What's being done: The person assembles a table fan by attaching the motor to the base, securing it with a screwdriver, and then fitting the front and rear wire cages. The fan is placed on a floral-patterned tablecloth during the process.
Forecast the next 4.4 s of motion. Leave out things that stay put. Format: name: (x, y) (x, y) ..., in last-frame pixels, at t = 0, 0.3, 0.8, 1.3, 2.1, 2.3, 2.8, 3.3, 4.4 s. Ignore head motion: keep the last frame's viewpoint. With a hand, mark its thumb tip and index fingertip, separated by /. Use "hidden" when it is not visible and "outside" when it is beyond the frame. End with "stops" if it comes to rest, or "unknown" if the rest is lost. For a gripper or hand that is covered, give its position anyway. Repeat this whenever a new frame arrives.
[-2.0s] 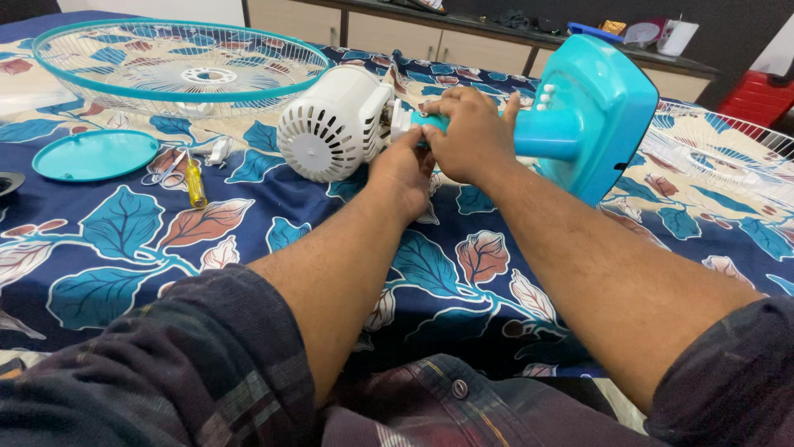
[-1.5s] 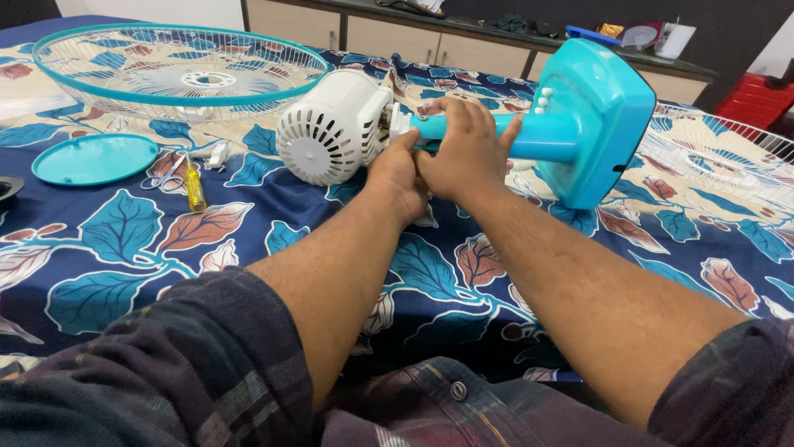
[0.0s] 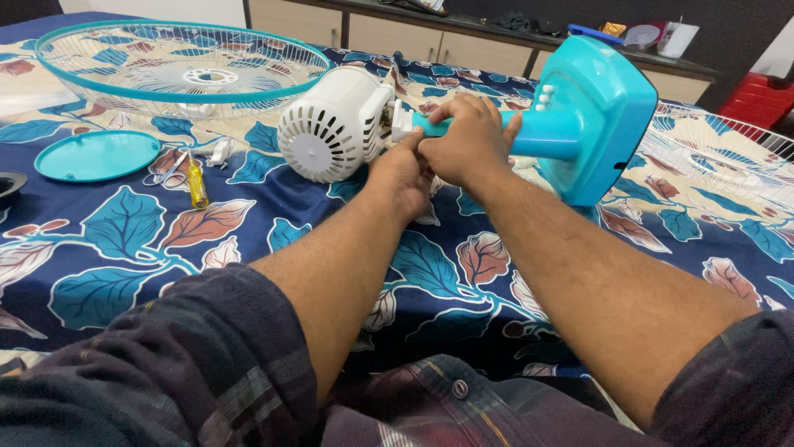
turquoise table fan body with white motor: (511, 133) (512, 133) (513, 131) (513, 130) (515, 132) (513, 132) (485, 132) (504, 133) (504, 93)
left hand: (418, 126)/(429, 130) (418, 127)/(427, 132) (416, 128)/(425, 133) (416, 129)/(428, 133) (415, 129)/(423, 133) (416, 132)/(430, 137) (420, 135)/(420, 145) (354, 56)/(330, 63) (362, 93)/(323, 3)
right hand: (429, 155)/(433, 123) (427, 156)/(430, 122) (426, 161)/(424, 119) (428, 160)/(434, 110) (434, 163)/(435, 104) (430, 167)/(427, 120) (507, 129)/(496, 116) (686, 21)/(690, 50) (599, 85)/(623, 48)

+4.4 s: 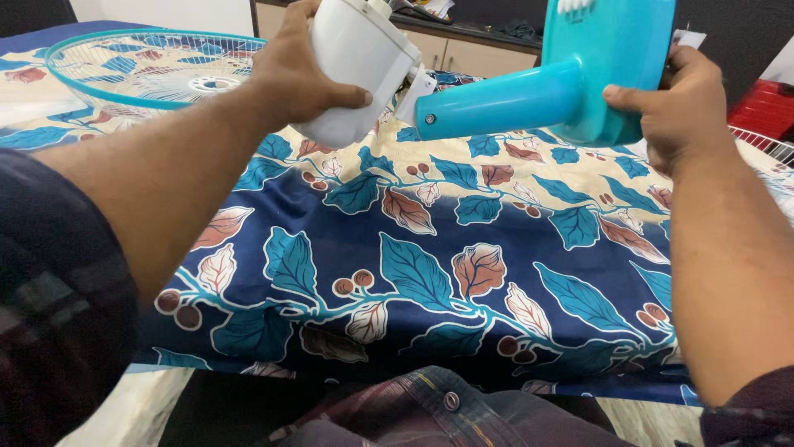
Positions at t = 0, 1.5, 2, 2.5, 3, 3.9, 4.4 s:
turquoise table fan body with white motor: (509, 102) (513, 131) stops
yellow screwdriver: (194, 190) (194, 190) (194, 190) (194, 190) (194, 190) (506, 183) (746, 127)
left hand: (364, 101)/(325, 11) (354, 89)/(346, 67) (330, 141)/(322, 85) (311, 149)/(299, 88) (188, 185)/(209, 171) (478, 195)/(479, 193) (343, 125)/(332, 161)
right hand: (608, 94)/(634, 56) (644, 107)/(663, 94) (610, 184)/(643, 146) (684, 164)/(733, 166) (469, 215)/(482, 215) (470, 186)/(447, 163) (639, 137)/(699, 131)

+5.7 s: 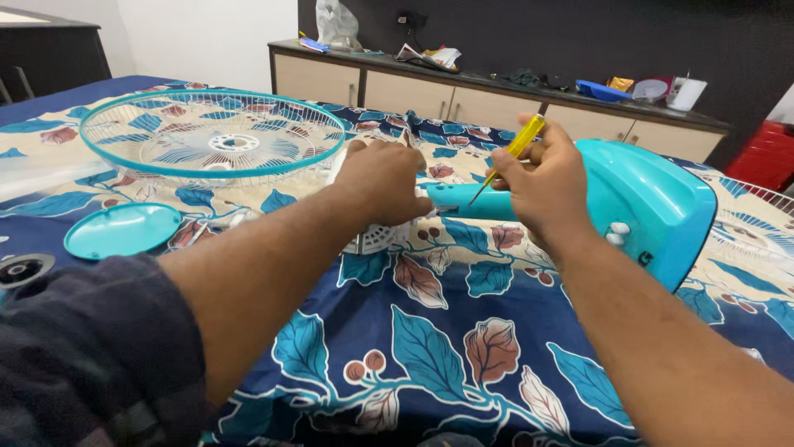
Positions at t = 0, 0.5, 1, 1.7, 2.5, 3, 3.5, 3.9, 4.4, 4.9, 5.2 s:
turquoise table fan body with white motor: (499, 202) (509, 191) stops
yellow screwdriver: (511, 153) (471, 125) (462, 130) (466, 130) (450, 127) (454, 127) stops
left hand: (428, 210)/(417, 173) (435, 228)/(421, 188) (464, 208)/(462, 215) (452, 233)/(455, 219) (455, 230)/(456, 217) stops
right hand: (496, 149)/(518, 114) (459, 128)/(486, 83) (447, 135)/(472, 90) (450, 136)/(477, 97) (447, 115)/(445, 82) (449, 103)/(462, 85) (460, 97)/(455, 91) (460, 103)/(455, 89) (457, 104)/(461, 96) (462, 106)/(457, 96) (455, 102)/(448, 93)

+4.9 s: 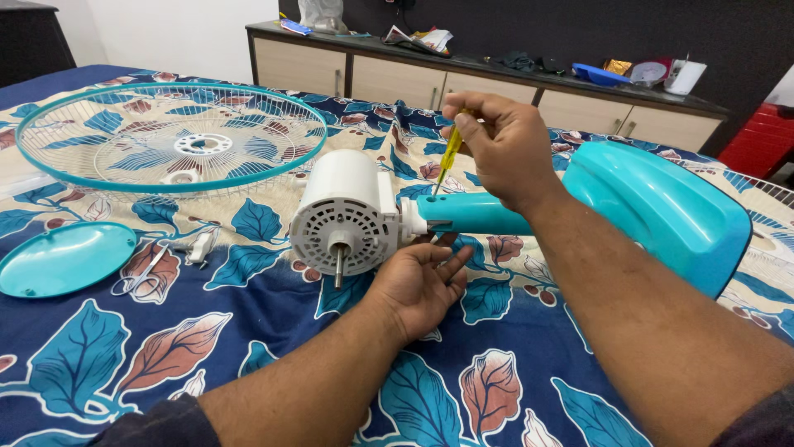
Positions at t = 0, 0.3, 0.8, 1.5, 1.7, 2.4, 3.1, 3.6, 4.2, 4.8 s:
yellow screwdriver: (452, 145) (446, 144) (449, 146) (448, 143) (449, 146) (446, 143) (440, 144) (435, 142) stops
left hand: (447, 248)/(450, 235) (447, 248)/(451, 235) (445, 247)/(450, 235) (443, 250)/(446, 240) (443, 250)/(449, 238) (447, 106)/(440, 96) (450, 121)/(446, 124) (451, 119)/(448, 108) (443, 122)/(452, 88) (439, 125)/(434, 118)
right hand: (453, 117)/(448, 105) (445, 114)/(437, 102) (443, 114)/(448, 106) (442, 108)/(440, 102) (442, 119)/(445, 110) (441, 132)/(446, 110) (436, 155)/(430, 156) (430, 155)/(419, 150) (424, 159)/(425, 156) (422, 173)/(422, 163)

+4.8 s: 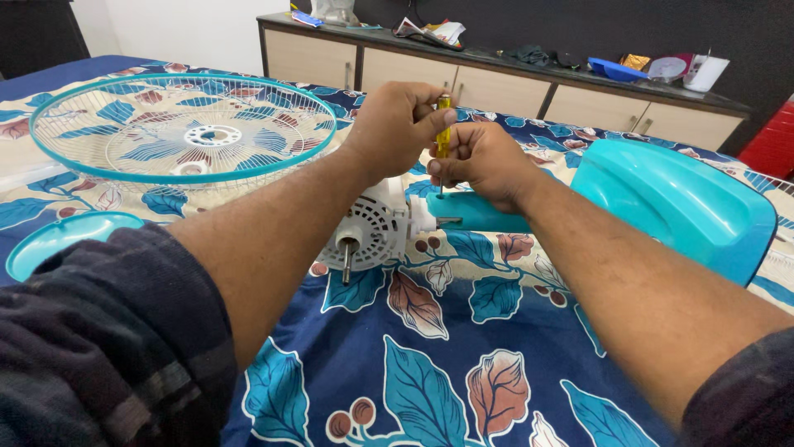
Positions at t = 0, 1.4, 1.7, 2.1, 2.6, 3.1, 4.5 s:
turquoise table fan body with white motor: (517, 217) (517, 217) (517, 217) (517, 217) (517, 217) (523, 210) (506, 171)
yellow screwdriver: (443, 137) (206, 274) (208, 275) (215, 269) (215, 269) hidden hidden
white knob bolt: (207, 240) (207, 240) (204, 233) (249, 144) (480, 164) (497, 162) (476, 174)
left hand: (451, 118)/(446, 111) (191, 241)/(185, 222) (206, 244)/(196, 240) (259, 163)/(250, 142) (450, 195)/(449, 155) (455, 236)/(422, 202) (457, 222)/(412, 191)
right hand: (432, 168)/(433, 158) (232, 334)/(240, 300) (230, 340)/(236, 293) (278, 176)/(293, 184) (484, 167)/(479, 188) (497, 164)/(510, 166) (477, 185)/(487, 169)

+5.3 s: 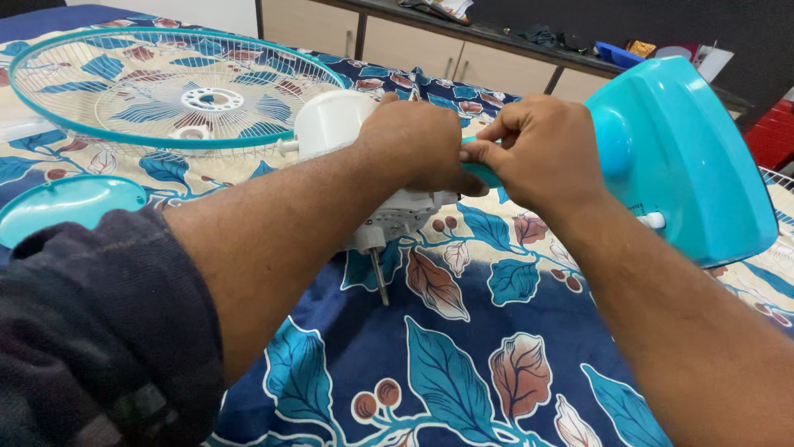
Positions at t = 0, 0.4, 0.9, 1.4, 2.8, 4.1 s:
white knob bolt: (484, 148) (476, 148) (478, 138) (470, 149) (475, 152) (465, 151)
right hand: (462, 151)/(481, 131) (483, 132)/(492, 119) (479, 128)/(495, 116) (467, 121)/(484, 124) (477, 160)/(465, 141) (468, 150)/(477, 127)

